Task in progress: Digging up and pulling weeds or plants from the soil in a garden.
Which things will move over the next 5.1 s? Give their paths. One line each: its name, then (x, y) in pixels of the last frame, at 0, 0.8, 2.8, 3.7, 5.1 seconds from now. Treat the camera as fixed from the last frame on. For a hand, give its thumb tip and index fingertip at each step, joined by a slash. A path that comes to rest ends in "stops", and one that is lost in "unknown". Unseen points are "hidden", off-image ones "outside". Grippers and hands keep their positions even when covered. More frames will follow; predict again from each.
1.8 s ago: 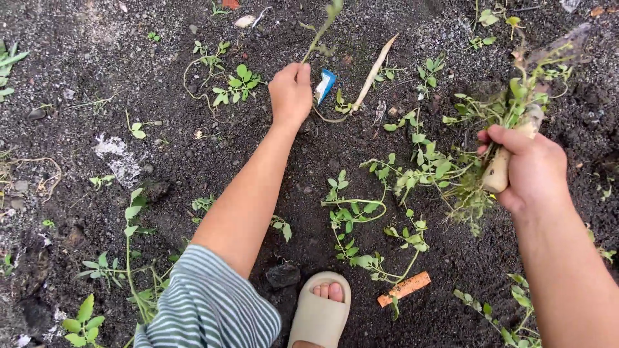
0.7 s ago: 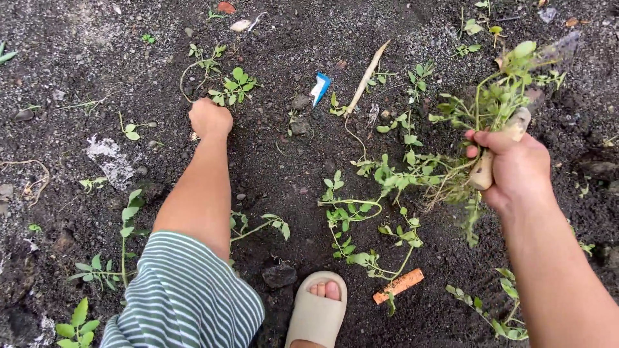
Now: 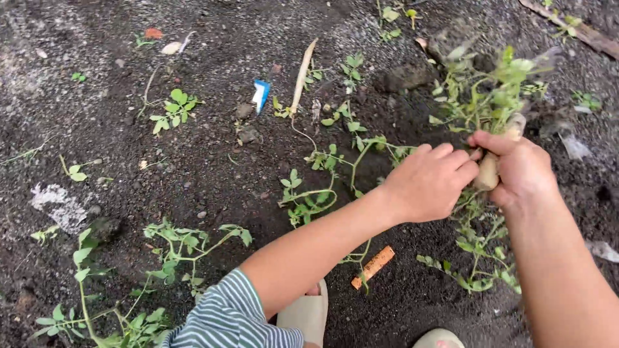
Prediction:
wooden-handled garden trowel: (513, 128) outside hidden hidden outside
bunch of leafy green plants: (484, 116) outside hidden outside outside
left hand: (462, 185)/(470, 175) (294, 140)/(294, 136) unknown
right hand: (483, 133)/(481, 132) outside unknown

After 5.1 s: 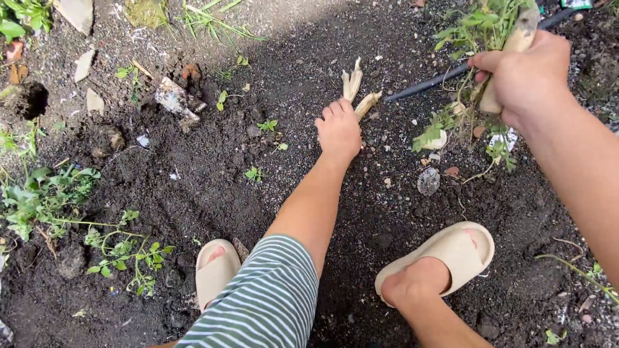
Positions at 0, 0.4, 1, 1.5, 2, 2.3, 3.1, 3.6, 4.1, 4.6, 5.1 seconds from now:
wooden-handled garden trowel: (522, 29) (510, 44) (497, 54) (523, 64) (495, 209) (404, 187) (352, 203) (359, 208) (389, 234) (348, 254) (320, 254)
bunch of leafy green plants: (474, 58) (468, 73) (459, 72) (467, 103) (448, 233) (374, 201) (324, 203) (286, 200) (239, 195) stops
dried pale husks: (356, 95) (355, 98) (268, 45) (267, 74) stops
left hand: (354, 125)/(341, 108) (343, 120)/(338, 117) (298, 101)/(280, 85) (343, 133)/(333, 116) (412, 204)/(414, 196) (379, 203)/(387, 203) (343, 191)/(345, 184) (294, 183)/(299, 176) (278, 211)/(273, 200) (293, 244)/(292, 225) (293, 248)/(290, 233)
right hand: (475, 55)/(486, 43) (470, 77)/(478, 67) (457, 86)/(471, 76) (471, 77)/(490, 56) (439, 218)/(455, 207) (375, 214)/(385, 202) (336, 233)/(336, 217) (340, 235)/(342, 214) (396, 252)/(400, 243) (346, 258)/(365, 257) (325, 246)/(332, 250)

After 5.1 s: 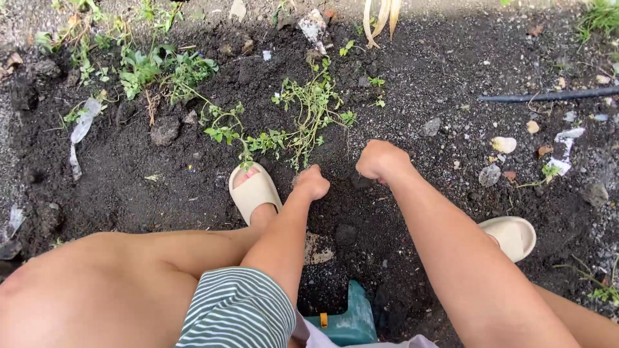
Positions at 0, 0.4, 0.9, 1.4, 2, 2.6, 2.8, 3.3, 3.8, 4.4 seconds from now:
wooden-handled garden trowel: (366, 174) (361, 173) (356, 172) (372, 186) (390, 179) (360, 185) (353, 187) (353, 185) (411, 169) (383, 161)
left hand: (320, 183)/(317, 173) (340, 182)/(332, 171) (328, 180)/(323, 168) (310, 180)/(303, 167) (313, 179)/(310, 166) (313, 181)/(313, 174) (317, 180)/(316, 170) (319, 180)/(318, 171) (313, 173)/(312, 163) (311, 178)/(306, 168)
right hand: (374, 166)/(376, 174) (357, 179)/(364, 174) (352, 178)/(357, 178) (375, 197)/(379, 190) (397, 176)/(406, 177) (362, 192)/(366, 193) (351, 193)/(356, 196) (350, 195)/(356, 190) (418, 178)/(415, 176) (375, 180)/(376, 182)

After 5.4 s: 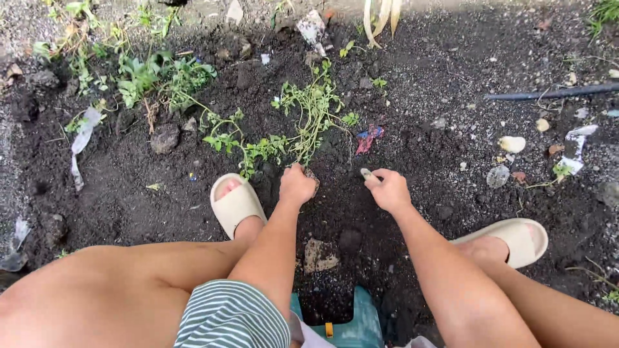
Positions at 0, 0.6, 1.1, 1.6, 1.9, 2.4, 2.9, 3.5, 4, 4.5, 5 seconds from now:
wooden-handled garden trowel: (366, 174) (404, 179) (379, 172) (363, 181) (376, 179) (371, 190) (375, 169) (352, 175) (370, 174) (388, 174) (389, 174)
left hand: (310, 181)/(302, 170) (302, 184)/(299, 172) (303, 183)/(299, 175) (316, 174)/(314, 166) (309, 178)/(306, 169) (310, 182)/(308, 171) (312, 185)/(310, 174) (314, 182)/(313, 174) (314, 185)/(313, 175) stops
right hand: (369, 183)/(373, 178) (408, 186)/(413, 189) (366, 187)/(376, 170) (366, 204)/(371, 196) (380, 190)/(394, 193) (375, 220)/(373, 197) (378, 193)/(377, 181) (359, 201)/(355, 186) (379, 180)/(383, 173) (392, 175)/(395, 180) (395, 178)/(396, 181)

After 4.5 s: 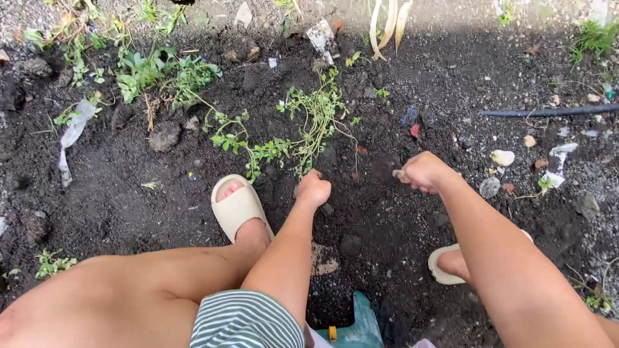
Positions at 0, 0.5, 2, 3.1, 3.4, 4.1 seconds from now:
wooden-handled garden trowel: (397, 173) (398, 174) hidden (362, 188) stops
right hand: (401, 174)/(403, 179) (404, 177)/(403, 180) (381, 179)/(381, 177) (365, 187)/(371, 199) (359, 190)/(365, 191) (364, 203)/(370, 202)

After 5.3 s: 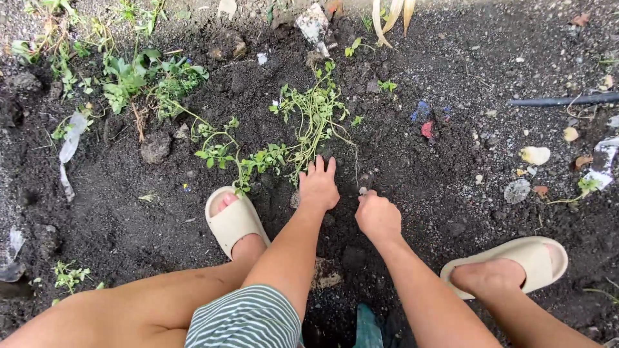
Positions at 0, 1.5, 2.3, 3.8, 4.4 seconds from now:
wooden-handled garden trowel: (364, 190) (380, 189) (379, 211) (365, 188) (368, 198)
left hand: (332, 190)/(330, 157) (334, 208)/(325, 181) (333, 209)/(320, 184) (328, 201)/(316, 176) (326, 200)/(312, 176)
right hand: (361, 198)/(369, 204) (396, 209)/(401, 201) (385, 218)/(390, 211) (369, 207)/(376, 203) (368, 204)/(376, 201)

